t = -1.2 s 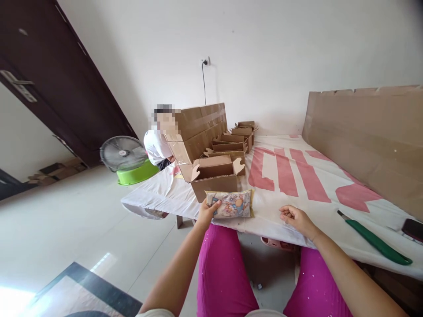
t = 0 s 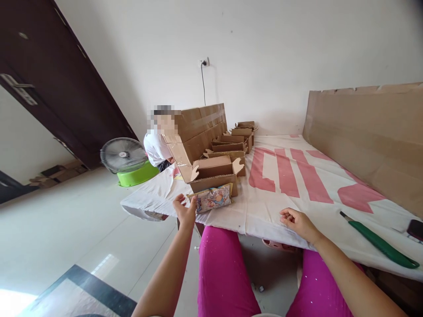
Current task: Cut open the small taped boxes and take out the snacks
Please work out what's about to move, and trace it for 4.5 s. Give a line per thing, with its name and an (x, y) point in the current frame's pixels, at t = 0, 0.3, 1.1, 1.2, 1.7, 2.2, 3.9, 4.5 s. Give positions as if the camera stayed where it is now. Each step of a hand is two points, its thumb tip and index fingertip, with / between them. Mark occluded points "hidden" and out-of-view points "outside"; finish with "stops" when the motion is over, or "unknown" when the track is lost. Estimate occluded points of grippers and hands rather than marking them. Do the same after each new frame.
small open cardboard box: (215, 176) (215, 176) (218, 178) (218, 177) (220, 180) (220, 179) (228, 180) (253, 204)
left hand: (195, 196)/(184, 194) (199, 184)/(199, 176) (207, 174)/(210, 173) (207, 174)/(210, 173) (218, 180)/(219, 167) (224, 179)/(224, 181) (219, 163)/(220, 165) (251, 166)/(251, 168)
right hand: (281, 219)/(280, 216) (281, 218)/(280, 216) (281, 218)/(280, 216) (281, 218)/(280, 216) (279, 217)/(280, 216) (280, 218)/(280, 216) (280, 218)/(279, 216) (266, 193)/(269, 179)

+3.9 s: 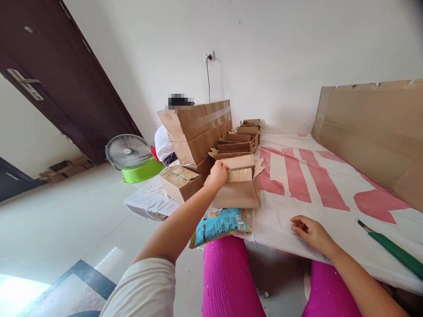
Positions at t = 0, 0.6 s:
small open cardboard box: (236, 183) (266, 214)
left hand: (226, 164)/(228, 166) (263, 170)/(263, 172)
right hand: (292, 226)/(290, 223) (283, 203)/(285, 186)

